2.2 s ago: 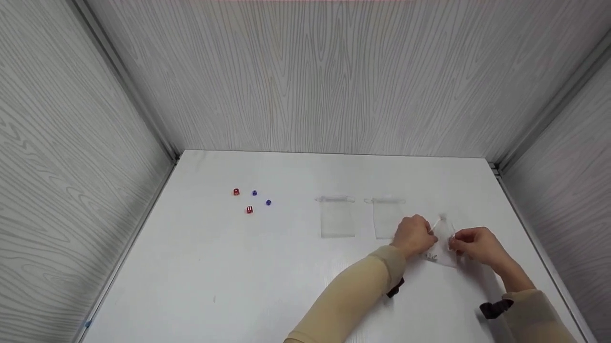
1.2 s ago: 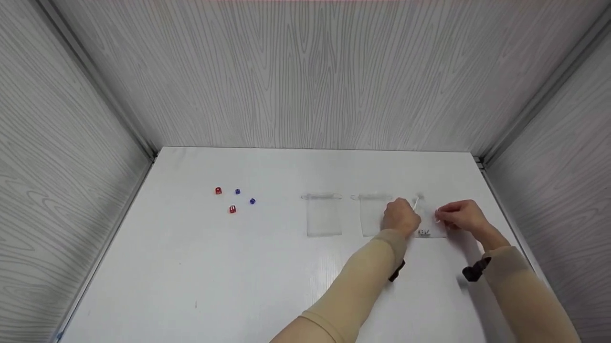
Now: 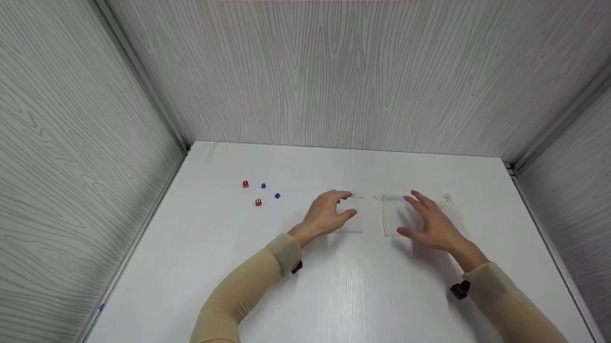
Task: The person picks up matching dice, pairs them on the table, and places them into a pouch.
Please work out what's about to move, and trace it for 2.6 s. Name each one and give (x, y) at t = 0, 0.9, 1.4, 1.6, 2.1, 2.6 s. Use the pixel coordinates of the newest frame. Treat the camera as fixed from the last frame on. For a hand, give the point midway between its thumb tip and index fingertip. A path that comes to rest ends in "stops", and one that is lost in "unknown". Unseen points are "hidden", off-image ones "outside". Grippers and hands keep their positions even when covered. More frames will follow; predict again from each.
red die: (258, 202) (257, 202) (258, 202) (260, 204) (301, 219) (338, 249)
left hand: (349, 197) (257, 197) (255, 199) (258, 201) (299, 215) (336, 245)
right hand: (399, 207) (390, 216) stops

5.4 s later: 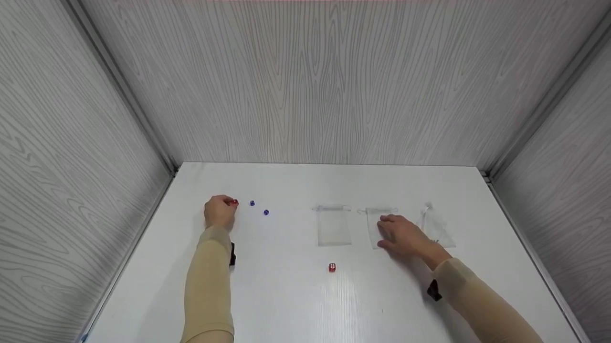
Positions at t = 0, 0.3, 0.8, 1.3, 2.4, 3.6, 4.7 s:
sheer white drawstring pouch: (379, 227) (379, 227) (379, 227) (379, 227) (382, 233) (376, 228) (364, 220)
red die: (235, 202) (238, 200) (292, 224) (322, 257) (326, 265) stops
left hand: (232, 198) (235, 197) (288, 221) (319, 253) (321, 258) (334, 222) (352, 210)

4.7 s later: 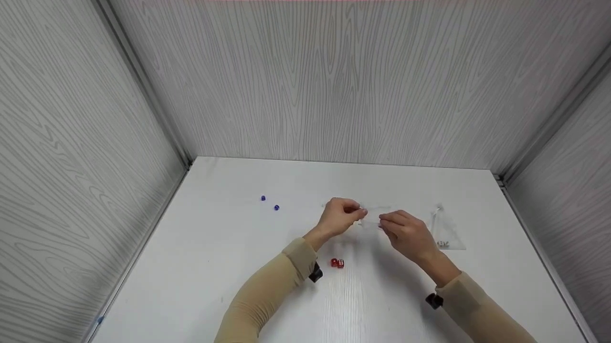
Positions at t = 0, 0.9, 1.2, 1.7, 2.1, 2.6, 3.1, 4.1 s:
sheer white drawstring pouch: (373, 218) (376, 225) (377, 224) (377, 221) (376, 225) (374, 231) (379, 228) (379, 227)
left hand: (362, 208) (361, 209) (361, 208) (360, 208) (361, 211) (363, 222) (359, 214) (366, 213)
right hand: (375, 219) (386, 211) (388, 212) (390, 211) (385, 214) stops

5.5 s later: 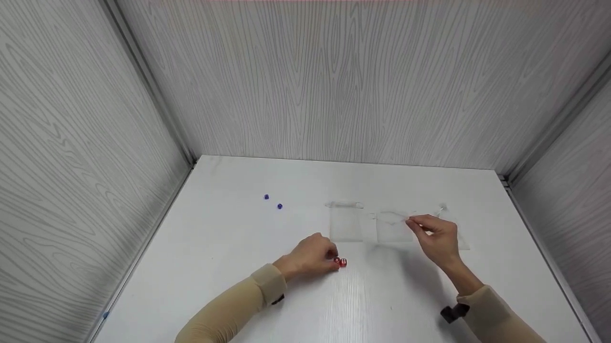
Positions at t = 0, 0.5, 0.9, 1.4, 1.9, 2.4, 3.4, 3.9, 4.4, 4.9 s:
red die: (344, 262) (344, 262) (344, 262) (344, 262) (344, 262) (344, 262) (344, 262) (343, 261) (344, 261) (350, 245)
red die: (337, 260) (336, 257) (340, 236) (362, 212) (382, 211) (394, 243) (386, 246) stops
left hand: (334, 258) (332, 255) (337, 234) (360, 211) (378, 210) (377, 209) (343, 249) (341, 256) (340, 258) (348, 242)

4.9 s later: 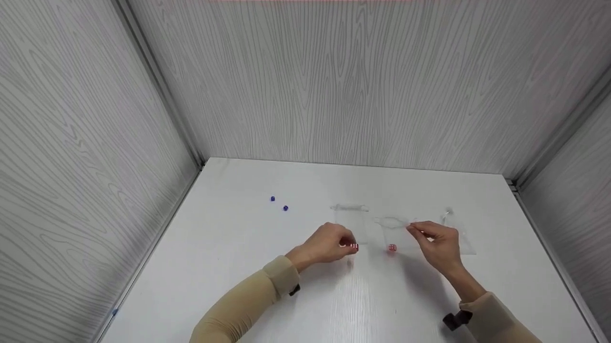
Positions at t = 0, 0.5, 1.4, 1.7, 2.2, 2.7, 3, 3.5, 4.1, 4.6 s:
sheer white drawstring pouch: (399, 235) (396, 236) (397, 237) (394, 235) (394, 235) (391, 232) (388, 227) (392, 230) (393, 229) (400, 245)
red die: (354, 247) (368, 220) (390, 248) (383, 243) (382, 244) (377, 240) (375, 235) (378, 238) (385, 235) (393, 251)
red die: (392, 248) (390, 250) (394, 252) (386, 247) (385, 248) (378, 245) (376, 240) (378, 242) (384, 238) (391, 254)
left hand: (353, 244) (367, 218) (382, 212) (378, 209) (376, 211) (375, 217) (376, 214) (378, 214) (368, 210) (370, 217)
right hand: (404, 224) (401, 224) (398, 224) (399, 223) (398, 221) (400, 221) (404, 214) (405, 218) (428, 218) (434, 229)

